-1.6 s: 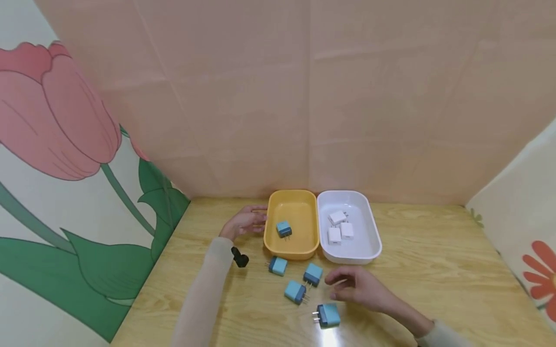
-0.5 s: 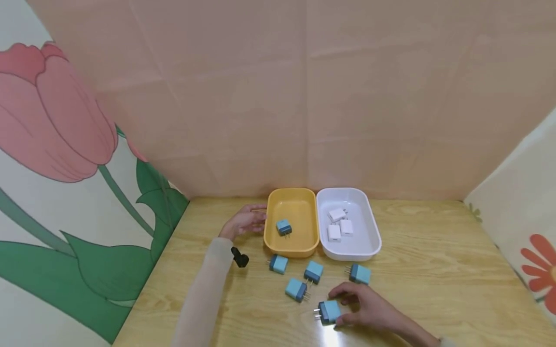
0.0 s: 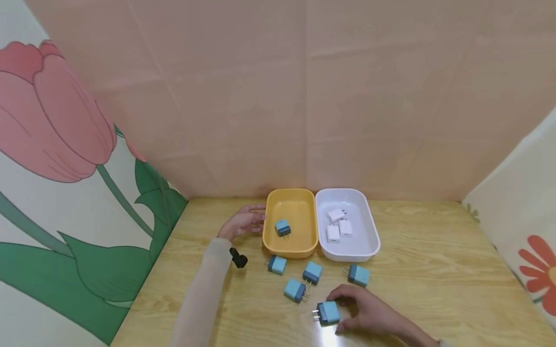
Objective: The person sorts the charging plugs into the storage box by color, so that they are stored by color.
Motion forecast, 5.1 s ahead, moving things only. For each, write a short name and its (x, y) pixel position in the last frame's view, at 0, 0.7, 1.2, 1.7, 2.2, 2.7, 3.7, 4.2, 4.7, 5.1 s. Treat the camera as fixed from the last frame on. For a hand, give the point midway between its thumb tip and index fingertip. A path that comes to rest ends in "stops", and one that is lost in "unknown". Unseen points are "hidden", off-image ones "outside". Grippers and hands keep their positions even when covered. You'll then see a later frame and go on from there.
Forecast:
blue charging plug: (328, 313) (328, 313) (328, 313) (329, 313) (327, 312) (328, 312) (325, 312) (323, 311) (318, 307) (314, 300)
right hand: (342, 315) (344, 315) (343, 315) (341, 314) (342, 314) (340, 313) (338, 313) (336, 311) (331, 306) (326, 301)

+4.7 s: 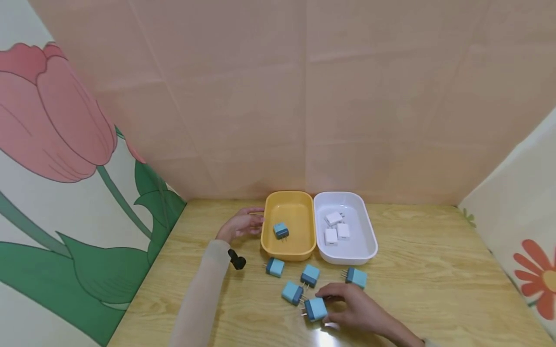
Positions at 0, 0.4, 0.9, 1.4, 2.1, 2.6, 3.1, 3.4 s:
blue charging plug: (315, 309) (311, 302) (314, 291) (320, 279) (318, 267) (317, 256) (314, 245) (312, 240)
right hand: (329, 309) (323, 303) (326, 292) (335, 281) (332, 269) (332, 259) (329, 247) (326, 244)

